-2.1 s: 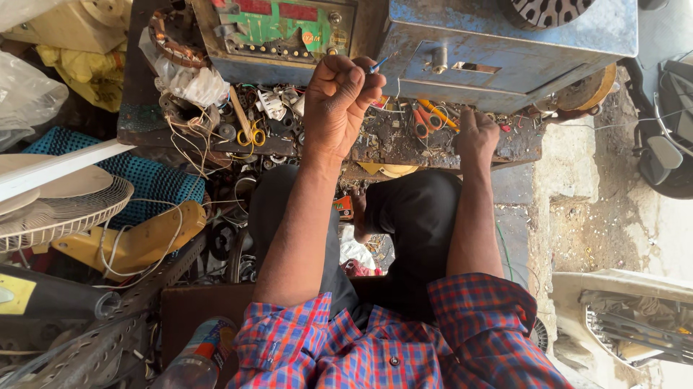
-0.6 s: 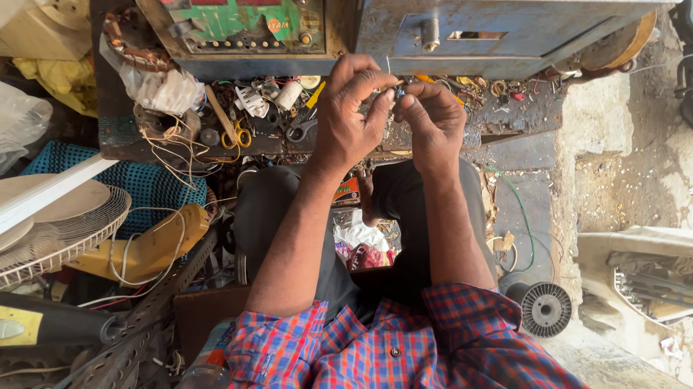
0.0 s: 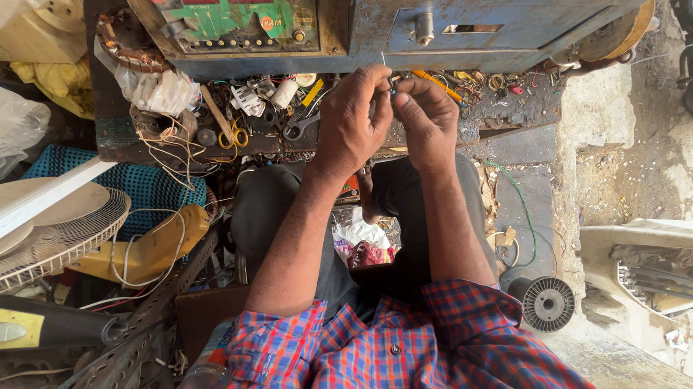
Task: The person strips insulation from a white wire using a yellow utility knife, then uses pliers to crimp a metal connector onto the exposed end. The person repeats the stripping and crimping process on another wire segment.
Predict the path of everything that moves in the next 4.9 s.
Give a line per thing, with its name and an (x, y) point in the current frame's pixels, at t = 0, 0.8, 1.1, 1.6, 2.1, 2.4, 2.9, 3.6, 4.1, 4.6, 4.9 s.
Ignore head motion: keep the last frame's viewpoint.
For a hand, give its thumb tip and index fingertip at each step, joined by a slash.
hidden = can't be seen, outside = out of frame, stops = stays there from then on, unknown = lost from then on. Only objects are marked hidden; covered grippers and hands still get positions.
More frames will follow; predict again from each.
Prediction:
left hand: (387, 95)/(386, 72) (381, 101)/(384, 80) (380, 102)/(379, 80) (389, 105)/(392, 72) (387, 99)/(387, 91) (387, 105)/(386, 98) (353, 92)/(353, 82) (378, 97)/(380, 68) (408, 141)/(394, 102) (477, 267)/(459, 199) (424, 195)/(391, 124)
right hand: (401, 99)/(401, 90) (396, 100)/(397, 90) (395, 108)/(397, 101) (401, 105)/(402, 91) (401, 101)/(403, 90) (406, 102)/(408, 80) (407, 98)/(411, 82) (345, 143)/(336, 120) (424, 124)/(378, 90) (424, 100)/(369, 96) (388, 129)/(338, 125)

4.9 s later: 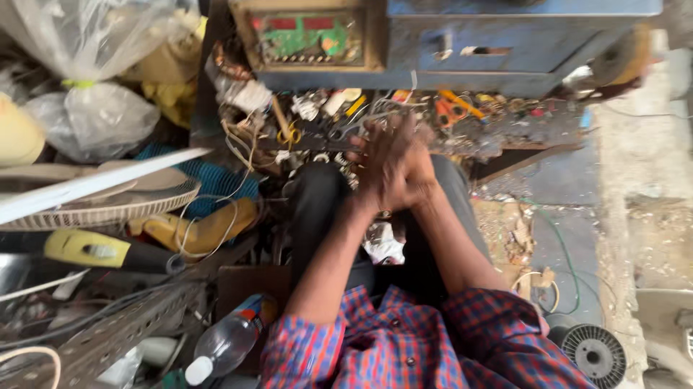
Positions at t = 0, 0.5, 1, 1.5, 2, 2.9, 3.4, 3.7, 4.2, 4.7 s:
yellow utility knife: (355, 105) (355, 105) (355, 105) (353, 111) (364, 123) (374, 135) (362, 129) (345, 108) (268, 106) (233, 96)
metal scissors with dark handles: (352, 126) (352, 126) (352, 126) (352, 126) (361, 140) (377, 163) (413, 124) (406, 128) (402, 120) (384, 124)
left hand: (433, 187)/(412, 129) (340, 129)/(340, 120) (339, 123)/(336, 120) (344, 125)/(343, 118) (348, 131)/(348, 127) (386, 144)/(383, 141) (376, 126)/(377, 136) (357, 119)/(370, 118) (286, 105)/(290, 99) (246, 87)/(241, 81)
right hand: (410, 138)/(372, 132) (401, 140)/(394, 134) (402, 136)/(396, 131) (408, 136)/(403, 131) (409, 143)/(406, 136) (389, 156)/(385, 141) (398, 155)/(402, 140) (405, 152)/(405, 127) (390, 155)/(418, 125) (388, 156)/(391, 138)

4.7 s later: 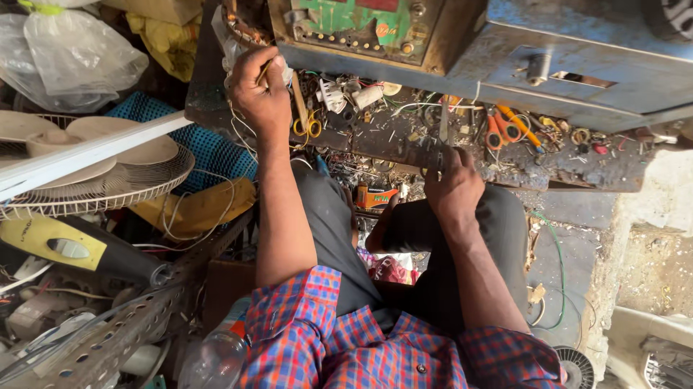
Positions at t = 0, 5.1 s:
left hand: (278, 58)/(273, 51) (433, 11)/(423, 19)

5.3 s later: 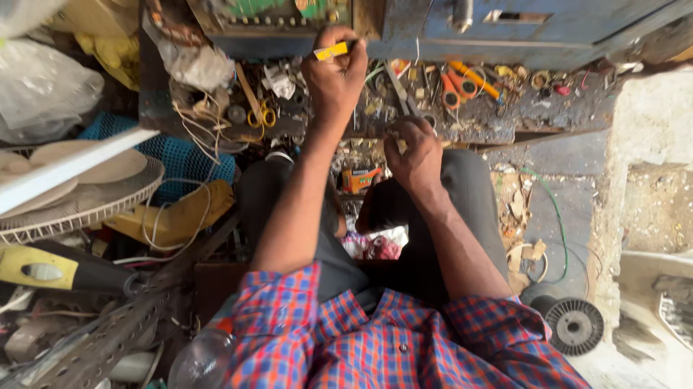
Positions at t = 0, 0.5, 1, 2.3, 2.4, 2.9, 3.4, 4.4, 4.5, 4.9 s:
yellow utility knife: (331, 51) (335, 68) (345, 73) (352, 111) (360, 113) (355, 105) (364, 121) (371, 116) (367, 112) (386, 109)
left hand: (359, 35)/(354, 32) (362, 45)/(351, 44) (364, 49)/(357, 53) (358, 118)/(358, 122) (357, 117)/(357, 119) (352, 111)/(350, 109) (355, 123)/(353, 116) (352, 114)/(352, 108) (353, 108)/(352, 99) (365, 117)/(367, 105)
right hand: (388, 137)/(390, 126) (389, 138)/(390, 126) (390, 140)/(390, 127) (393, 133)/(393, 121) (392, 133)/(393, 119) (403, 125)/(402, 113) (411, 124)/(408, 115) (421, 114)/(415, 117) (425, 114)/(421, 114) (431, 110)/(430, 103)

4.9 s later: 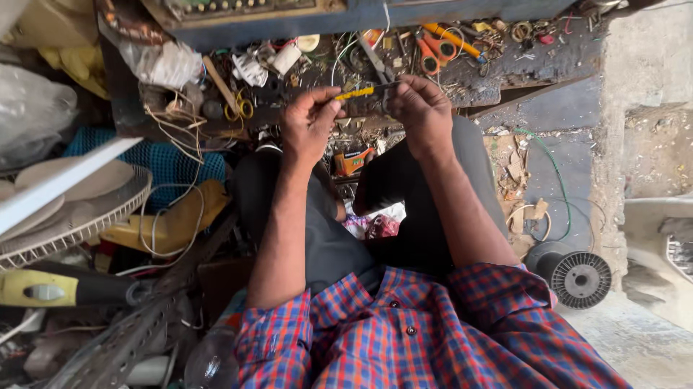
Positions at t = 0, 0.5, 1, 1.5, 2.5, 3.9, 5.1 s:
left hand: (335, 104)/(335, 91) (331, 97)/(332, 82) (345, 100)/(344, 86) (344, 97)/(343, 84) (333, 92)/(329, 81) (332, 87)/(329, 78) (345, 93)/(342, 86)
right hand: (403, 89)/(401, 82) (396, 100)/(391, 97) (384, 104)/(383, 95) (383, 107)/(382, 96) (404, 89)/(400, 88) (398, 91)/(397, 82) (400, 88)/(400, 88)

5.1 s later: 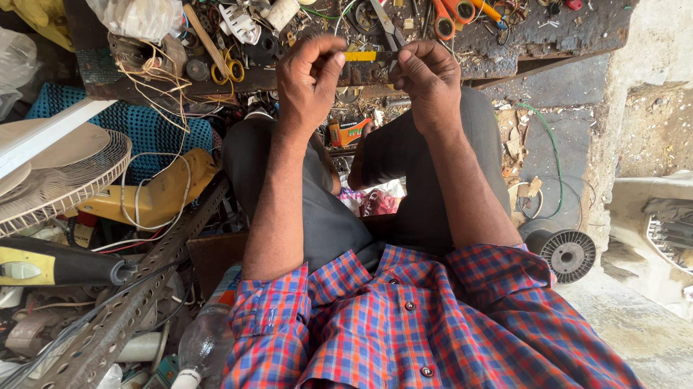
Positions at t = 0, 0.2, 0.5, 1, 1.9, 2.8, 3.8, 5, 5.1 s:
yellow utility knife: (361, 56) (360, 59) (360, 55) (360, 56) (363, 60) (365, 64) (355, 67) (351, 69) (357, 65)
left hand: (345, 56)/(343, 48) (352, 61)/(348, 50) (347, 59)/(344, 48) (349, 60)/(347, 52) (351, 55)/(348, 51) (350, 59)/(351, 54) (349, 70)/(347, 58) (346, 72)/(342, 61) (344, 69)/(343, 63)
right hand: (406, 53)/(406, 53) (408, 52)/(406, 54) (405, 56)/(405, 54) (409, 54)/(408, 54) (413, 47)/(405, 62) (410, 53)/(403, 64) (402, 58)/(394, 74) (397, 60)/(391, 64) (399, 58)/(393, 64)

